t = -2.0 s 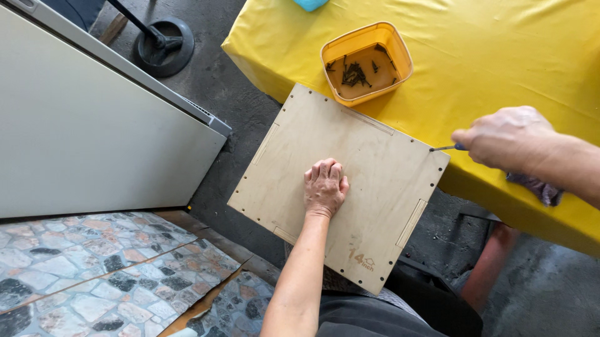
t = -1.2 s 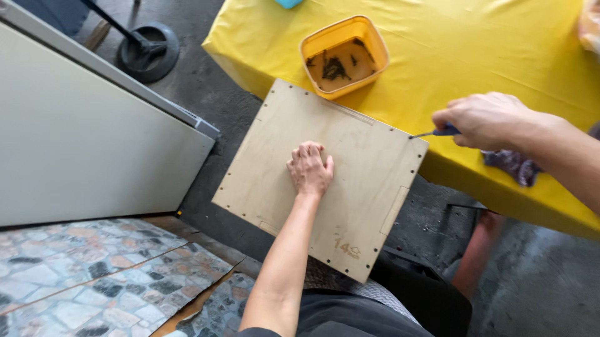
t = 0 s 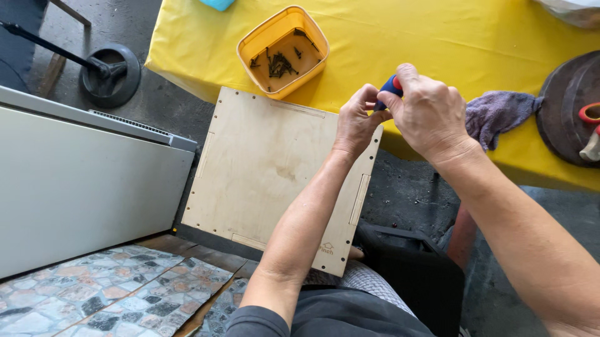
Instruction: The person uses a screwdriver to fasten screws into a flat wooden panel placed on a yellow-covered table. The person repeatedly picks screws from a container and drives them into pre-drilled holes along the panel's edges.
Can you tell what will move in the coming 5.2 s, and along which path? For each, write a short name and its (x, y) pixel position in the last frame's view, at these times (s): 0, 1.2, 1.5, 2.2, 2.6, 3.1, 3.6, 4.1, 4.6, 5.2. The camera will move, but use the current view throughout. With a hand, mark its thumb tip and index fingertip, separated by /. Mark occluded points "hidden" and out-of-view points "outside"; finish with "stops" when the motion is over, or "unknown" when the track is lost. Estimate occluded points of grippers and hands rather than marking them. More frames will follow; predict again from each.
blue-handled screwdriver: (387, 93) (391, 103) (389, 94) (392, 101) (387, 107) (386, 109) (390, 117) (397, 150) (376, 180) (419, 158)
left hand: (395, 111)/(384, 99) (387, 117)/(392, 95) (390, 115)/(385, 98) (392, 117)/(386, 101) (393, 120)/(390, 98) (389, 120)/(383, 103) (356, 134)/(361, 118) (364, 121)/(361, 118) (296, 90)/(278, 67) (335, 179)/(328, 157)
right hand: (379, 94)/(402, 85) (406, 110)/(390, 98) (382, 103)/(405, 83) (377, 112)/(392, 88) (392, 106)/(399, 98) (378, 103)/(407, 96) (408, 116)/(394, 110) (412, 155)/(412, 140) (385, 187)/(391, 174) (426, 171)/(427, 154)

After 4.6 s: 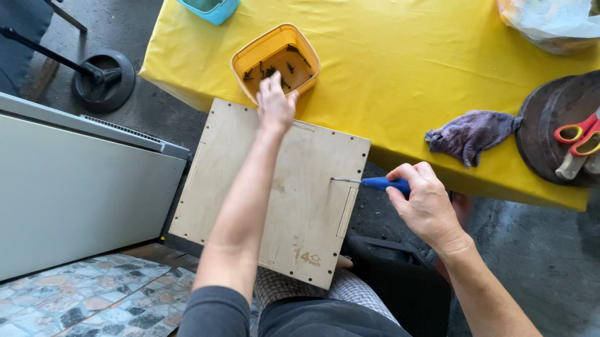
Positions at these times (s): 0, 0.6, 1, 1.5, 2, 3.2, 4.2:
blue-handled screwdriver: (377, 183) (419, 163) (422, 158) (424, 136) (418, 139) (411, 130) (414, 130)
small black screw: (364, 154) (364, 154) (364, 154) (367, 143) (360, 146) (349, 146) (358, 147)
left hand: (297, 96)/(278, 74) (335, 184)/(328, 162) (342, 176)/(334, 155) stops
right hand: (386, 191)/(392, 178) (426, 174)/(426, 158) (426, 167)/(429, 154) (430, 124)/(432, 135) (424, 146)/(432, 139) (422, 137)/(418, 126) (424, 137)/(423, 124)

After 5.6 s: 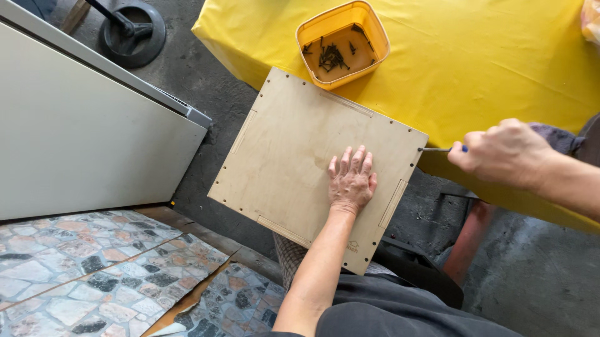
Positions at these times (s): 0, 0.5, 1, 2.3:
right hand: (470, 157)/(460, 144) (476, 140)/(477, 142) (474, 148)/(464, 144) (461, 149)/(467, 139)

